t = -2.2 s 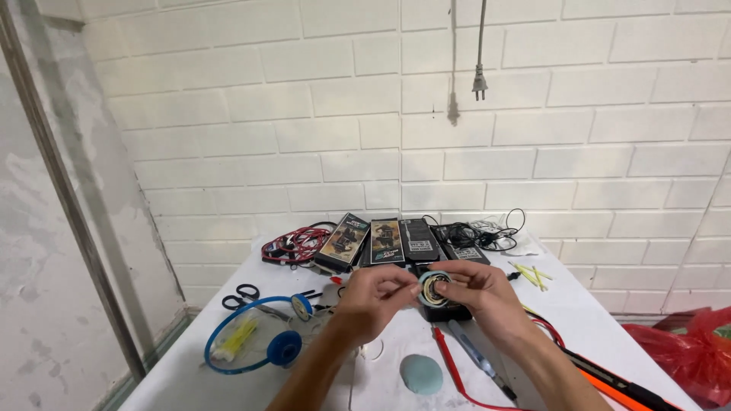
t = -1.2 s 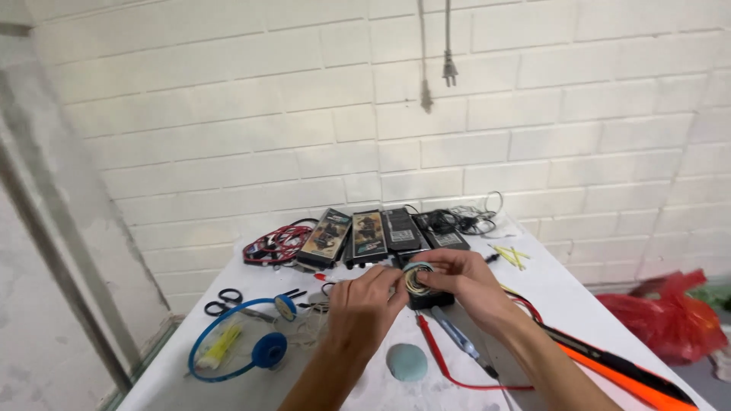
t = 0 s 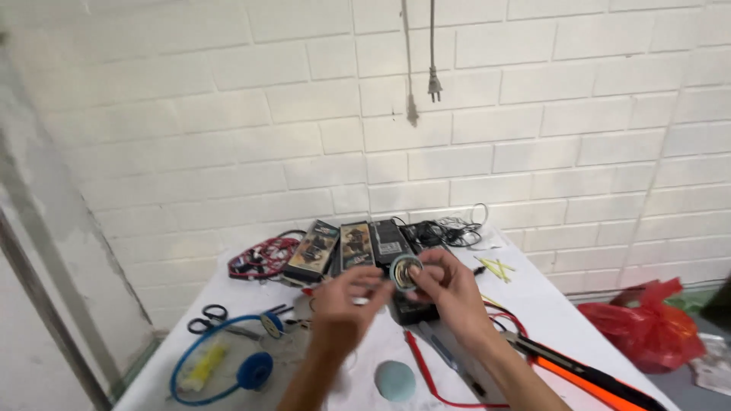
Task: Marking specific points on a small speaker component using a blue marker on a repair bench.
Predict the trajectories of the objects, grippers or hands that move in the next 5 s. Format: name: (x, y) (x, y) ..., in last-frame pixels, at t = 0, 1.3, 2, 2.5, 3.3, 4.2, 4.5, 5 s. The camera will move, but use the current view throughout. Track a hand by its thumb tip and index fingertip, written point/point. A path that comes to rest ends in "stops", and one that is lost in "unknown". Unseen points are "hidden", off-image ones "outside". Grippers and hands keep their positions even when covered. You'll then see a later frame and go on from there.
small round speaker with light blue foam cover: (405, 273) (401, 282) (401, 288) (400, 284) (394, 284) (395, 286) (389, 287) (385, 282)
left hand: (392, 288)/(384, 277) (385, 284)/(383, 288) (382, 291)/(386, 298) (391, 291)/(383, 283) (382, 295)/(377, 300) (387, 286)/(389, 272) (383, 291)/(379, 270) (385, 279)/(375, 269)
right hand: (413, 270)/(416, 265) (397, 279)/(406, 281) (398, 284)/(402, 282) (402, 284)/(404, 275) (399, 296)/(397, 284) (403, 279)/(401, 274) (401, 293)/(397, 282) (393, 295)/(393, 259)

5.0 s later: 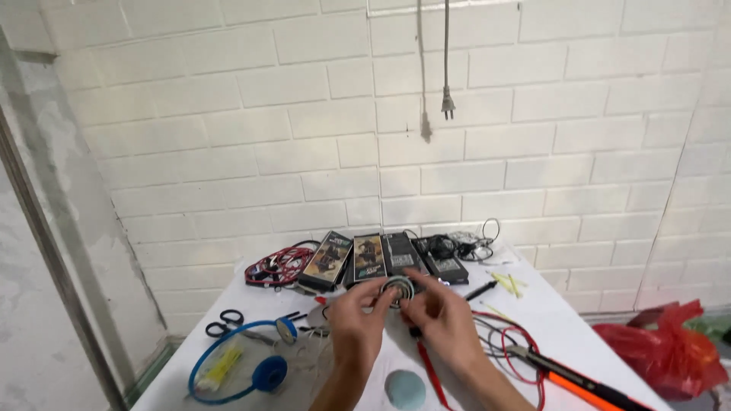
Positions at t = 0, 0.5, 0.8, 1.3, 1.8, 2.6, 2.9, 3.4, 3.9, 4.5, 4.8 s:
small round speaker with light blue foam cover: (397, 292) (396, 290) (400, 293) (404, 300) (402, 304) (411, 288) (404, 307) (409, 311) (399, 293) (406, 306) (407, 300)
left hand: (397, 289)/(388, 279) (389, 293)/(391, 272) (387, 290)/(394, 277) (387, 290)/(402, 289) (394, 296)/(403, 288) (394, 291)/(390, 271) (419, 336)/(403, 270) (418, 332)/(409, 287) (400, 302)/(409, 296) (404, 306)/(402, 281) (406, 311)/(402, 279)
right hand: (404, 305)/(405, 270) (400, 300)/(402, 268) (405, 297)/(402, 284) (409, 296)/(403, 278) (407, 298)/(398, 282) (419, 287)/(419, 269) (412, 295)/(408, 282) (416, 300)/(411, 287) (409, 308)/(401, 288) (422, 300)/(410, 299) (422, 291)/(415, 284)

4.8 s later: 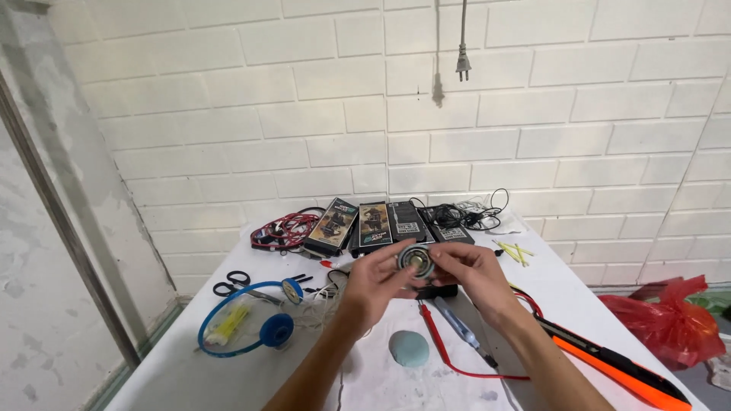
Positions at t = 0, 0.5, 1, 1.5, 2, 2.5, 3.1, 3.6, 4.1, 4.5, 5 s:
small round speaker with light blue foam cover: (416, 261) (407, 265) (404, 258) (397, 255) (405, 271) (412, 258) (410, 255) (419, 257) (412, 260) (410, 258) (413, 263)
left hand: (415, 272)/(412, 241) (409, 264)/(415, 242) (405, 260)/(409, 238) (397, 255)/(399, 232) (411, 267)/(418, 255) (405, 256)/(403, 240) (405, 266)/(403, 246) (409, 270)/(408, 252) (399, 256)/(405, 242) (403, 256)/(406, 226) (406, 256)/(418, 241)
right hand: (431, 253)/(424, 247) (420, 262)/(413, 249) (414, 268)/(409, 240) (408, 273)/(403, 246) (421, 263)/(416, 266) (421, 264)/(417, 242) (415, 259)/(413, 239) (428, 261)/(422, 244) (403, 288)/(411, 245) (406, 280)/(409, 241) (401, 284)/(404, 258)

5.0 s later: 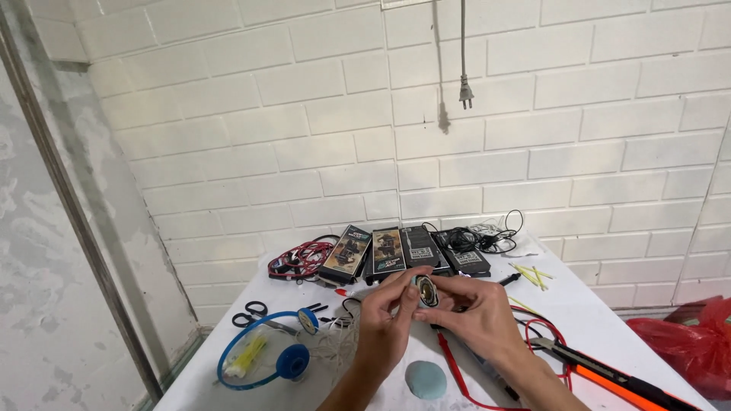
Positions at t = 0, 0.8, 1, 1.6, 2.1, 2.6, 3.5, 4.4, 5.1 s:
small round speaker with light blue foam cover: (425, 291) (425, 290) (428, 282) (432, 281) (421, 296) (397, 285) (387, 300) (395, 304) (381, 300)
light blue marker-like tool with black tip: (482, 363) (482, 363) (482, 363) (482, 363) (482, 363) (482, 363) (450, 301) (432, 303) (405, 313)
left hand: (417, 285)/(430, 269) (420, 286)/(424, 269) (415, 284)/(415, 264) (420, 298)/(423, 268) (444, 313)/(428, 258) (417, 294)/(411, 273) (355, 263)/(393, 285) (361, 264)/(413, 296) (340, 268)/(394, 291)
right hand: (414, 313)/(417, 286) (413, 312)/(430, 294) (419, 303)/(435, 271) (438, 287)/(430, 265) (434, 285)/(427, 279) (457, 273)/(453, 262) (471, 300)/(469, 311) (439, 306)/(429, 297) (432, 331)/(406, 303)

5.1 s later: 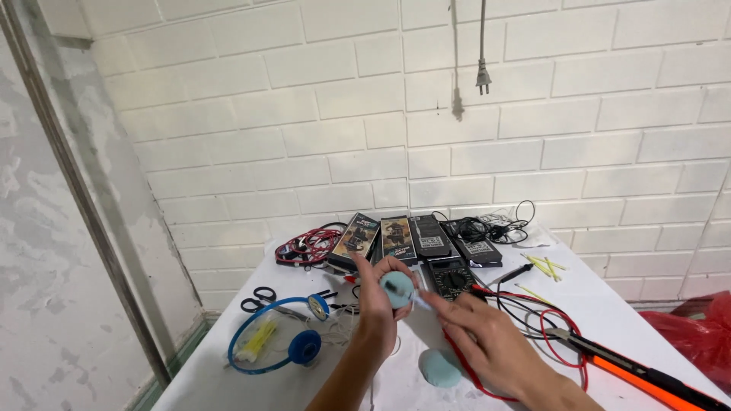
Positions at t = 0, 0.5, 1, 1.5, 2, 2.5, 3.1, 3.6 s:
small round speaker with light blue foam cover: (396, 289) (393, 285) (400, 287) (398, 285) (403, 285) (408, 275) (412, 277) (408, 282)
light blue marker-like tool with black tip: (423, 303) (417, 302) (443, 287) (428, 284) (426, 292) (441, 289) (428, 290) (426, 297)
left hand: (355, 256)/(410, 281) (348, 254)/(404, 274) (359, 255)/(412, 274) (365, 256)/(406, 270) (370, 257)/(412, 267) (393, 257)/(411, 248) (380, 258)/(430, 259) (369, 257)/(428, 278)
right hand: (448, 322)/(421, 292) (443, 325)/(417, 291) (458, 303)/(441, 267) (448, 315)/(430, 281) (451, 323)/(430, 289) (450, 313)/(442, 265) (442, 328)/(423, 287) (443, 336)/(421, 295)

